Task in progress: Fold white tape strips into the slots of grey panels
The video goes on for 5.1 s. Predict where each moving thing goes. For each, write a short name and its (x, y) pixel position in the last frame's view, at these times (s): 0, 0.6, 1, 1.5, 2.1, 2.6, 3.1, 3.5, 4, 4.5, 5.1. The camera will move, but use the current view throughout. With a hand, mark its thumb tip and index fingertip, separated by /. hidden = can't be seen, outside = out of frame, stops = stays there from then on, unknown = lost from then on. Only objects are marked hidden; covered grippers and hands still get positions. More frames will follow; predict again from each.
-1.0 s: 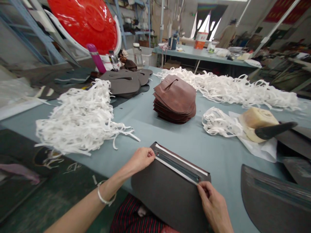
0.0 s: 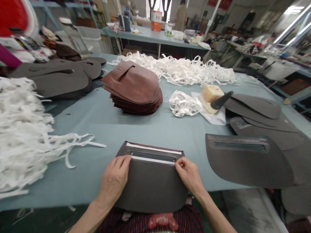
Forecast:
grey and brown slotted leather panel: (151, 179) (151, 179) (146, 179) (140, 175) (144, 172) (140, 173) (140, 174) (139, 175) (137, 177) (141, 178) (142, 180)
white tape strip: (153, 161) (143, 159) (135, 161) (131, 158) (130, 159) (135, 161) (129, 160) (127, 163) (130, 165) (136, 165) (143, 165)
left hand: (129, 164)/(132, 157) (141, 168)/(145, 157) (127, 156)/(120, 144) (120, 146)/(120, 137) (123, 153)/(123, 148) (122, 153)/(127, 144) (121, 151)/(127, 145) (122, 152)/(127, 147) (126, 154)/(130, 149) (126, 154)/(132, 150) (145, 170)/(151, 160)
right hand: (178, 163)/(178, 168) (161, 165)/(153, 158) (153, 158)/(148, 160) (149, 159)/(152, 162) (149, 157)/(153, 159) (131, 147)/(127, 147) (140, 153)/(136, 150) (142, 160)/(137, 156) (136, 156)/(132, 154) (165, 179)/(158, 171) (165, 179)/(159, 172)

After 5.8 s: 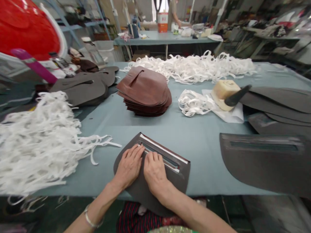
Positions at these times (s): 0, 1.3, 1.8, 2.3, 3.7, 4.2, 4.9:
grey and brown slotted leather panel: (150, 176) (150, 167) (159, 162) (152, 161) stops
white tape strip: (158, 159) (137, 159) stops
white tape strip: hidden hidden (104, 145) (111, 151) (151, 170) stops
left hand: (141, 159)/(146, 149) (146, 154)/(147, 145) (102, 150)/(109, 139) (106, 148)/(109, 144) (125, 167)/(128, 169) (121, 169)/(124, 169) (125, 172)/(129, 167)
right hand: (149, 162)/(147, 156) (162, 184)/(157, 181) (126, 151)/(124, 154) (135, 153)/(135, 154) (171, 170)/(174, 173) (171, 169)/(175, 173) (175, 167)/(176, 172)

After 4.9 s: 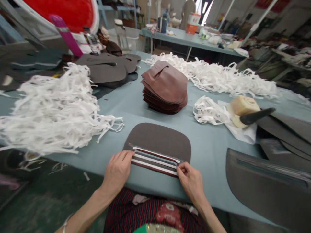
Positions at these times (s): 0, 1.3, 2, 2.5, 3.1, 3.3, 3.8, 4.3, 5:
grey and brown slotted leather panel: (156, 147) (166, 144) (165, 146) (166, 148) (167, 147) (166, 141) (167, 145) (168, 146) (171, 154)
white tape strip: (155, 162) (156, 150) (157, 154) (156, 155) (160, 156) (159, 152) (157, 153) (161, 158) (159, 160)
left hand: (131, 159)/(135, 155) (144, 150)/(145, 142) (141, 149)/(141, 139) (141, 149)/(144, 139) (144, 150)/(146, 140) (144, 149)/(146, 140) (144, 149)/(146, 140) (147, 152)/(151, 144) (150, 160)/(151, 142)
right hand: (179, 167)/(179, 173) (169, 151)/(168, 153) (149, 141)/(144, 139) (147, 146)/(142, 144) (181, 171)/(176, 168) (175, 159)/(169, 153) (159, 156)/(157, 153) (178, 173)/(173, 167) unknown

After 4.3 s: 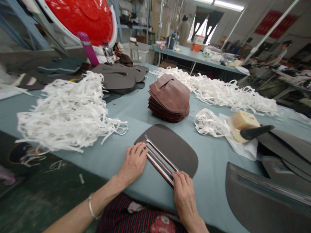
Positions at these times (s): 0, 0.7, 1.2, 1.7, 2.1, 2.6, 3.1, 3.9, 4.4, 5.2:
grey and brown slotted leather panel: (168, 154) (170, 163) (182, 147) (175, 93) (171, 92) stops
grey slotted leather panel: (270, 202) (270, 202) (270, 202) (309, 228) (278, 213) (186, 183) (183, 187) (153, 176) (142, 170) (153, 174)
left hand: (148, 157)/(152, 150) (150, 166)/(152, 148) (159, 139)/(159, 142) (174, 75)/(165, 71) (186, 156)/(181, 156) (162, 155)/(162, 152) (152, 158)/(154, 154) (143, 159)/(147, 154) (140, 156)/(143, 147) (125, 142)/(125, 143)

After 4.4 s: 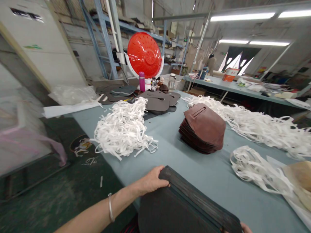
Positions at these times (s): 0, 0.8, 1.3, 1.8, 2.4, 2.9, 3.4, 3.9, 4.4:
grey slotted leather panel: (185, 208) (198, 221) stops
white tape strip: hidden (156, 156) (159, 157) (156, 160) (190, 205) (198, 212) stops
left hand: (170, 185)/(172, 175) (155, 162)/(154, 163) (167, 167)/(167, 170) (149, 154)/(155, 151) (179, 194)/(177, 201) (176, 187)/(176, 191) (173, 186)/(173, 190) (174, 186)/(173, 188) (168, 201)/(185, 198)

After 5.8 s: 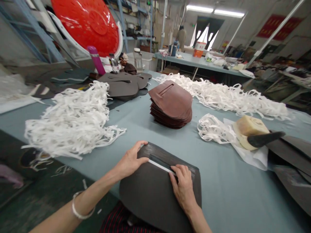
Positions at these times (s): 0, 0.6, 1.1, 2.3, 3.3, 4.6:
grey slotted leather panel: (158, 188) (154, 182) (151, 183) (150, 187) (151, 190) (152, 187)
white tape strip: (161, 167) (156, 161) (161, 168) (160, 169) (160, 169) (159, 167)
left hand: (147, 157)/(147, 143) (145, 160)/(145, 152) (144, 158)/(147, 152) (143, 159)/(148, 155) (145, 161)/(150, 158) (143, 162)/(150, 155)
right hand: (173, 173)/(171, 168) (162, 162)/(159, 164) (152, 156)/(148, 155) (156, 166)/(152, 163) (173, 189)/(168, 178) (166, 173)/(163, 169)

